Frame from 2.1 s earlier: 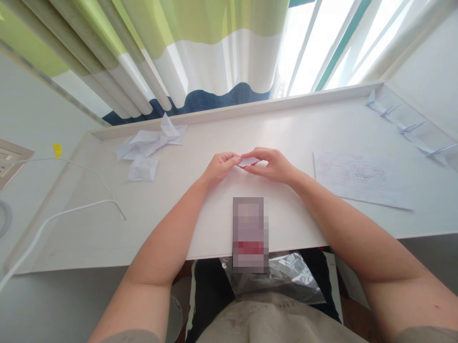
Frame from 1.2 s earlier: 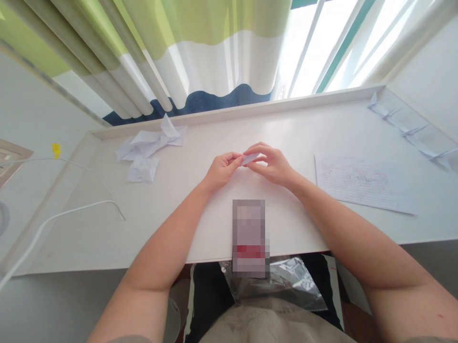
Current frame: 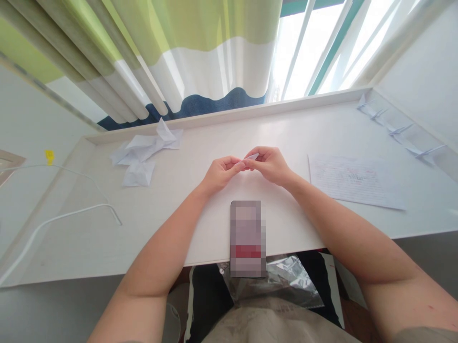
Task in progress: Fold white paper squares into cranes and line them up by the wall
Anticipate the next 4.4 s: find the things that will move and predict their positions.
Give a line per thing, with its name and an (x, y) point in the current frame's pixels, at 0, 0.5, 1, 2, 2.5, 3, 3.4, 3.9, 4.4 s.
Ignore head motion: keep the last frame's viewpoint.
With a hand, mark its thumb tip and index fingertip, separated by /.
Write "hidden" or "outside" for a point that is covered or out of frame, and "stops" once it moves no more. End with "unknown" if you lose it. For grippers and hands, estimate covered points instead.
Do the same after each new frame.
partly folded white paper crane: (249, 159) (243, 157) (240, 158) (243, 160) (242, 160) (240, 159) (239, 160) (240, 164) (243, 163)
left hand: (248, 164)/(247, 168) (246, 160)/(242, 166) (245, 157)/(246, 174) (247, 157)/(242, 169) (246, 157)/(240, 168) (243, 156)/(239, 167) (242, 154)/(239, 165) (244, 158)/(243, 166) (244, 159)/(247, 163)

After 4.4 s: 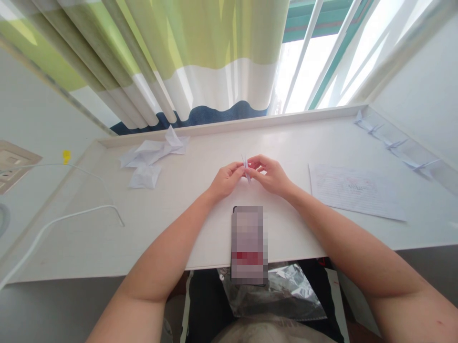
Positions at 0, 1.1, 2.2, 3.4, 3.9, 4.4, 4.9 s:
left hand: (248, 165)/(250, 170) (253, 173)/(244, 165) (254, 173)/(250, 171) (253, 171)/(250, 168) (251, 169)/(248, 169) (252, 169)/(240, 166) (252, 171)/(248, 165)

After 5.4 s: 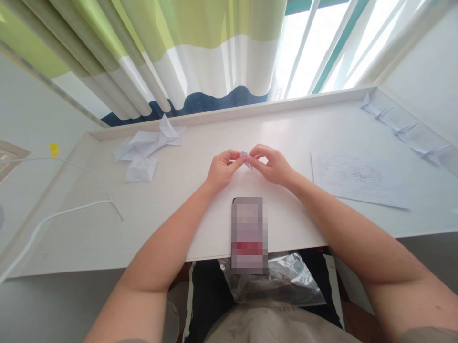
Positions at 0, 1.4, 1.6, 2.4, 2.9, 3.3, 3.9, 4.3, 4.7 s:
left hand: (248, 156)/(244, 159) (238, 148)/(236, 159) (238, 148)/(237, 157) (240, 151)/(239, 158) (244, 154)/(242, 162) (245, 155)/(248, 154) (250, 165)/(246, 165) (248, 161)/(244, 162) (248, 160)/(245, 161)
right hand: (245, 158)/(249, 165) (253, 164)/(245, 155) (252, 163)/(243, 156) (248, 160)/(244, 154) (251, 151)/(248, 157) (252, 158)/(250, 160) (247, 159)/(251, 163) stops

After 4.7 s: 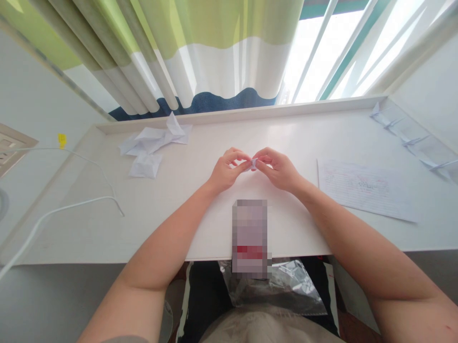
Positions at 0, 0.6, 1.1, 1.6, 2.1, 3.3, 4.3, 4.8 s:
partly folded white paper crane: (253, 164) (252, 163) (256, 163) (255, 160) (257, 162) (255, 156) (255, 155) (250, 154)
left hand: (254, 162)/(251, 164) (254, 161)/(249, 164) (253, 162)/(253, 165) (253, 159)/(255, 161) (253, 163)/(257, 163) (256, 156)/(252, 150) (252, 150)/(248, 148) (255, 153)/(244, 153)
right hand: (252, 162)/(254, 164) (255, 161)/(253, 164) (254, 162)/(255, 165) (261, 157)/(255, 162) (261, 161)/(254, 167) (256, 154)/(259, 154) (258, 152)/(262, 154) (251, 156)/(252, 158)

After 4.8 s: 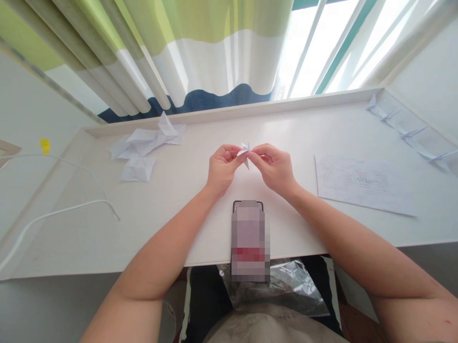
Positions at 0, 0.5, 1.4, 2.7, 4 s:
partly folded white paper crane: (245, 153) (248, 155) (253, 157) (252, 160) (251, 162)
left hand: (250, 153)/(239, 153) (247, 152)/(242, 149) (249, 158)/(255, 149) (249, 163)/(251, 155) (249, 161)/(246, 161)
right hand: (246, 156)/(247, 157) (250, 152)/(261, 148) (248, 156)/(254, 140) (251, 159)/(248, 156) (252, 163)/(253, 163)

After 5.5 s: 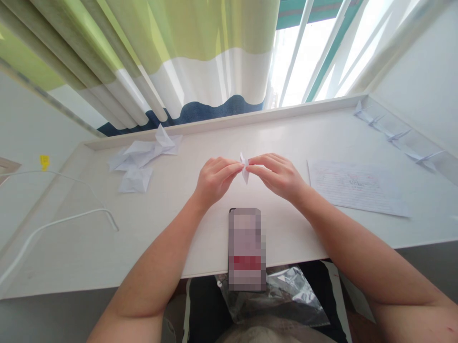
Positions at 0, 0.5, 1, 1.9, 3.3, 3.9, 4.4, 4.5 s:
partly folded white paper crane: (245, 169) (244, 167) (243, 161) (242, 158) (241, 158) (244, 158) (248, 161) (248, 161)
left hand: (239, 171)/(244, 170) (240, 172)/(244, 173) (244, 166)/(243, 168) (239, 159)/(232, 159) (241, 166)/(236, 162) (242, 165)/(239, 160) (244, 166)/(241, 161) (244, 167)/(242, 162)
right hand: (253, 169)/(243, 174) (253, 169)/(243, 175) (248, 166)/(247, 169) (249, 159)/(248, 160) (245, 163)/(249, 163) (245, 169)/(243, 169) stops

